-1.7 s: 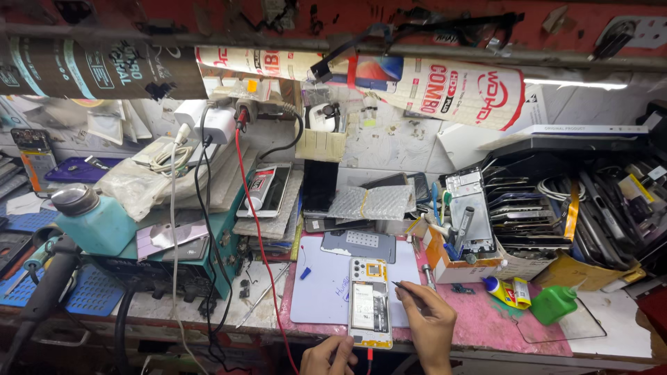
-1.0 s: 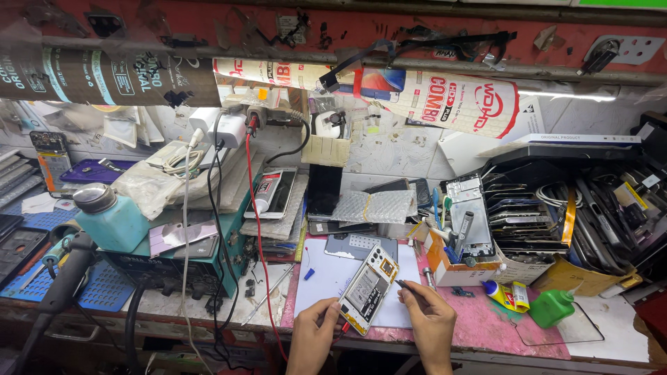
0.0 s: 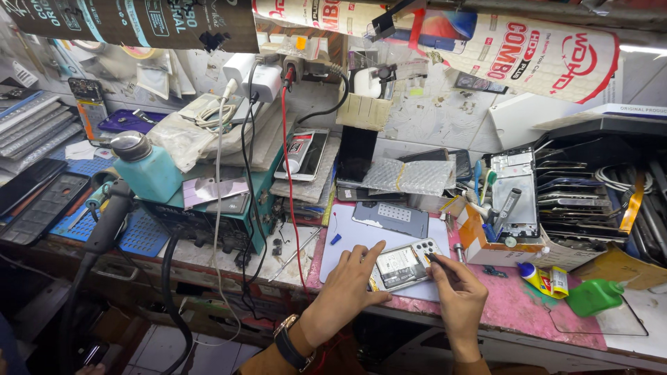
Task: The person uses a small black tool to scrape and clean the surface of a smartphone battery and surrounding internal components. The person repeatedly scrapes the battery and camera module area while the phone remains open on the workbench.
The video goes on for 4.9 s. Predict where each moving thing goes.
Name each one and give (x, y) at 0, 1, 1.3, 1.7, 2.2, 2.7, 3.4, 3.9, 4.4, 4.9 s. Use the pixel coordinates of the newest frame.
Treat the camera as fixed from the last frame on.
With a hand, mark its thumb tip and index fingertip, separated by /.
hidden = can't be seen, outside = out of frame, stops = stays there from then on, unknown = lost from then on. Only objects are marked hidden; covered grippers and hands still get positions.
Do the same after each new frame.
opened white smartphone with exposed battery: (403, 266) (391, 264) (392, 262) (392, 264) (390, 260) (396, 261) (389, 266) (397, 263) (390, 266) (390, 266)
left hand: (388, 302)/(381, 240) (392, 287)/(394, 280) (389, 289)/(392, 285) (395, 292)/(396, 285) (398, 284)/(397, 280) (408, 283)/(407, 279) (405, 290)/(406, 285) (399, 270)/(395, 270) (358, 332)/(365, 330) (348, 363)/(348, 361)

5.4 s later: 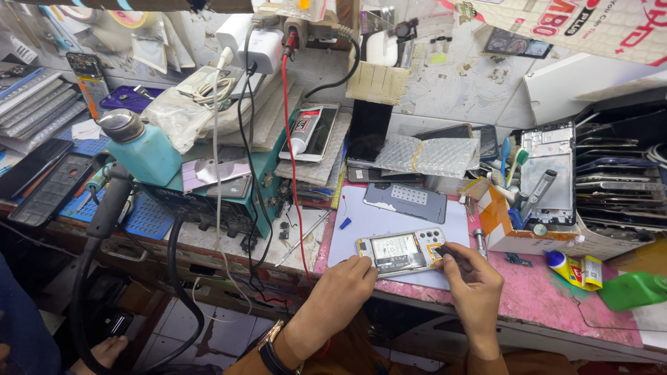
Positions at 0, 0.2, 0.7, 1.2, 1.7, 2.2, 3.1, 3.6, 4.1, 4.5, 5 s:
small flat black scraping tool: (441, 251) (443, 251) (443, 251) (443, 252) (445, 252) (492, 257) (481, 258) (461, 259) (425, 257) (417, 255) (407, 263)
left hand: (361, 286)/(368, 279) (368, 287)/(370, 283) (375, 281)/(371, 280) (373, 276)/(369, 271) (377, 317)/(369, 321) (416, 318)/(407, 302) (409, 279)/(405, 235) (403, 282)/(402, 237) stops
right hand: (446, 258)/(446, 244) (447, 259)/(447, 245) (448, 259)/(448, 245) (446, 259)/(446, 245) (449, 259)/(448, 245) (491, 262)/(496, 254) (480, 262)/(484, 257) (464, 263)/(466, 256) (429, 263)/(430, 261) (423, 261)/(424, 259) (410, 267)/(410, 263)

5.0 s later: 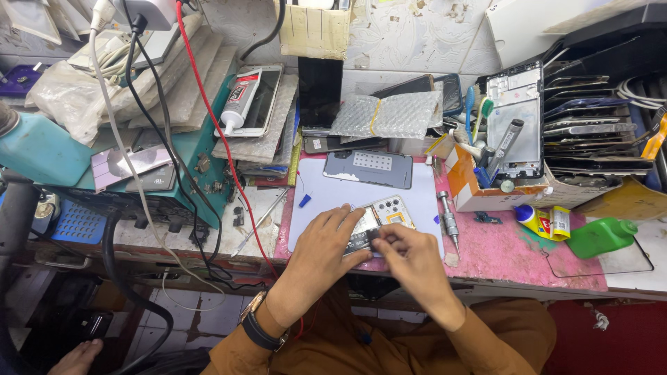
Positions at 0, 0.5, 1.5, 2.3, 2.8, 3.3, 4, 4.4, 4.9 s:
small flat black scraping tool: (373, 236) (416, 220) stops
left hand: (365, 256)/(359, 208) (381, 258)/(381, 239) (377, 254)/(381, 244) (378, 249)/(371, 242) (375, 270)/(369, 263) (382, 271)/(383, 260) (380, 244)/(373, 243) (375, 242)/(368, 239) (373, 241)/(372, 235)
right hand: (375, 241)/(377, 236) (416, 227)/(419, 222) stops

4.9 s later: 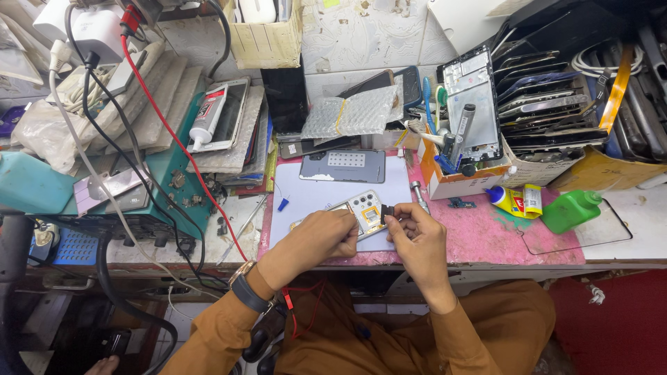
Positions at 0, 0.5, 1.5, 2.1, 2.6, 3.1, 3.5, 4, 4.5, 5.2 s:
left hand: (348, 236)/(346, 231) (343, 244)/(339, 236) (349, 252)/(342, 248) (351, 235)/(342, 238) (357, 244)/(360, 238) (348, 238)/(343, 235) (349, 235)/(345, 230) (347, 250)/(350, 240) stops

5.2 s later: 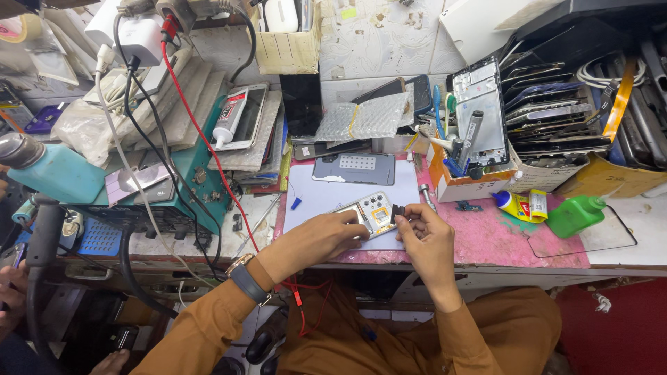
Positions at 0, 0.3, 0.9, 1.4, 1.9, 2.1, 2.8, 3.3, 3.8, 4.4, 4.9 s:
left hand: (358, 248)/(362, 237) (358, 247)/(358, 239) (356, 248)/(361, 238) (358, 246)/(355, 234) (352, 247)/(354, 240) (356, 248)/(355, 245) (352, 239)/(347, 237) (344, 270)/(338, 267) (342, 257)/(345, 251) (351, 255)/(352, 249) (349, 244)/(343, 244)

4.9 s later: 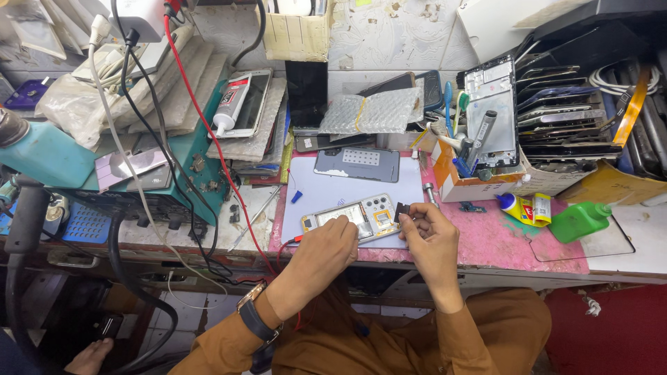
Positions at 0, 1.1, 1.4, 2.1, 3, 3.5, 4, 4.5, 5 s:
opened white smartphone with exposed battery: (351, 222) (346, 224) (344, 225) stops
small flat black scraping tool: (401, 210) (401, 211) (400, 211) (359, 229) (350, 230) (389, 226) (378, 230) (362, 226) (358, 224)
left hand: (353, 240)/(347, 240) (348, 249)/(358, 240) (353, 248)/(358, 238) (326, 263)/(326, 210) (325, 263)/(322, 207) stops
right hand: (402, 218)/(404, 212) (402, 218)/(405, 213) (400, 218)/(403, 213) (362, 234)/(366, 231) (352, 236)/(357, 234) (393, 228)/(389, 222) (385, 236)/(384, 226) (368, 233)/(367, 227) (363, 229)/(365, 227)

